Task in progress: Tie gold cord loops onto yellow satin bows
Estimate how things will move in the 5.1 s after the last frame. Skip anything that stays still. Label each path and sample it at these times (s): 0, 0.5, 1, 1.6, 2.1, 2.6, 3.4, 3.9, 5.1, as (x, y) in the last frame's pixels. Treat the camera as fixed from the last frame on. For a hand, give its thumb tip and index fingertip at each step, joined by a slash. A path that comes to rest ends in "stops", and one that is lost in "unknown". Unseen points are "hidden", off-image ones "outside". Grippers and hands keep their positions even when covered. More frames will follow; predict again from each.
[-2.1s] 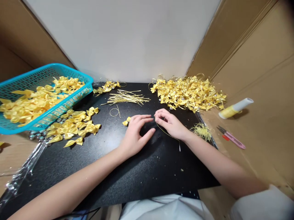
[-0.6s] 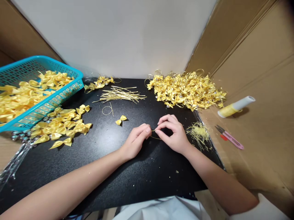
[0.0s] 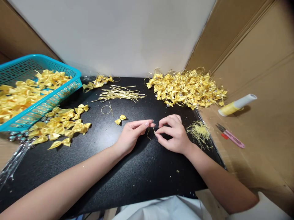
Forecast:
thin gold cord: (148, 136) (151, 139) (153, 139) (153, 137) (153, 135) (152, 135) (153, 130) (153, 132) (153, 134)
left hand: (150, 123)/(153, 121) (154, 129)/(155, 134) (156, 133)/(156, 137) (152, 130)/(152, 135) (150, 132)/(148, 140) (148, 132)/(146, 138) (152, 128)/(148, 138) stops
right hand: (158, 133)/(158, 136) (157, 130)/(157, 133) (156, 127)/(156, 130) (153, 132)/(156, 134) (156, 128)/(158, 133) (155, 131)/(157, 131) (150, 139)/(151, 126) (154, 134)/(156, 122) (156, 134)/(155, 126)

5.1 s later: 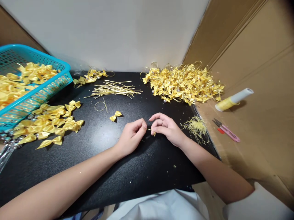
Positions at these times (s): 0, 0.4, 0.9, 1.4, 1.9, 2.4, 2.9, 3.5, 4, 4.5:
left hand: (147, 125)/(143, 134) (146, 124)/(142, 132) (151, 131)/(148, 130) (148, 128)/(146, 132) (147, 127)/(146, 129) (147, 128)/(142, 137) (146, 125)/(141, 135) (147, 126)/(143, 136) (145, 125)/(141, 135) (145, 125)/(140, 135)
right hand: (152, 130)/(151, 122) (152, 129)/(151, 121) (152, 125)/(153, 121) (153, 123)/(155, 119) (152, 124)/(154, 120) (150, 131)/(152, 125) (153, 132)/(151, 125) (148, 128)/(149, 134) (152, 132)/(152, 138) (154, 133)/(155, 139)

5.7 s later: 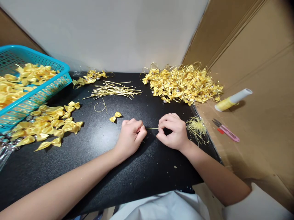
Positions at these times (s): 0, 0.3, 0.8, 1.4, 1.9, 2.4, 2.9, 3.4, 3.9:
left hand: (144, 127)/(139, 136) (144, 126)/(139, 135) (151, 132)/(149, 135) (147, 130)/(140, 141) stops
right hand: (161, 129)/(162, 134) (162, 128)/(163, 134) (153, 132)/(150, 136) (155, 130)/(153, 130) (155, 129)/(155, 132) (155, 130)/(153, 130) (155, 128)/(155, 132) (154, 131)/(151, 130) (154, 128)/(154, 131)

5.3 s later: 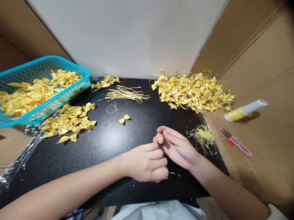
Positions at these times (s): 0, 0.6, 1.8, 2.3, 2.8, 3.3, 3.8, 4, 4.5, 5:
thin gold cord: (163, 153) (168, 142) hidden (187, 186) (175, 161) (169, 148) (170, 158) stops
yellow satin bow: (124, 119) (124, 119) (132, 125) (136, 123) (153, 127) (152, 131) (151, 129) (153, 131) stops
left hand: (169, 176)/(157, 174) (170, 182)/(167, 169) (134, 125)/(131, 125) (137, 128)/(131, 126) (156, 133)/(146, 128) (157, 139)/(157, 131) (154, 136)/(155, 125) (155, 140)/(156, 128) (154, 141)/(157, 129) (154, 142)/(156, 130)
right hand: (163, 132)/(160, 132) (170, 121)/(170, 117) (252, 206)/outside (240, 175)/(230, 215) unknown

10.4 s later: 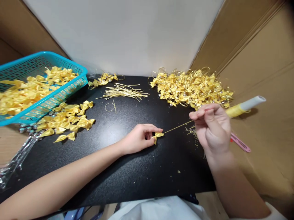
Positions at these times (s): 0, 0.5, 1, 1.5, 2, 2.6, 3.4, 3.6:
thin gold cord: (177, 127) (150, 126) (147, 131) (147, 130) (153, 132) (154, 134) (151, 132) (148, 127)
yellow satin bow: (157, 136) (132, 121) (131, 124) (137, 122) (137, 122) (137, 122) (137, 122) (143, 125)
small silver bell: hidden hidden hidden (24, 130) (150, 128) (153, 132) (154, 134) (152, 135)
left hand: (156, 140)/(164, 134) (128, 125)/(131, 118) (36, 145)/(31, 141) (30, 133)/(32, 130) (150, 124)/(155, 124) (153, 134)/(155, 128) (148, 130)/(151, 129) (143, 118)/(145, 117)
right hand: (209, 109)/(207, 110) (160, 130)/(160, 130) (154, 136)/(154, 134) (152, 137)/(151, 135) (156, 136)/(154, 137) (156, 136)/(153, 138) (151, 137)/(150, 135) (150, 137)/(148, 134)

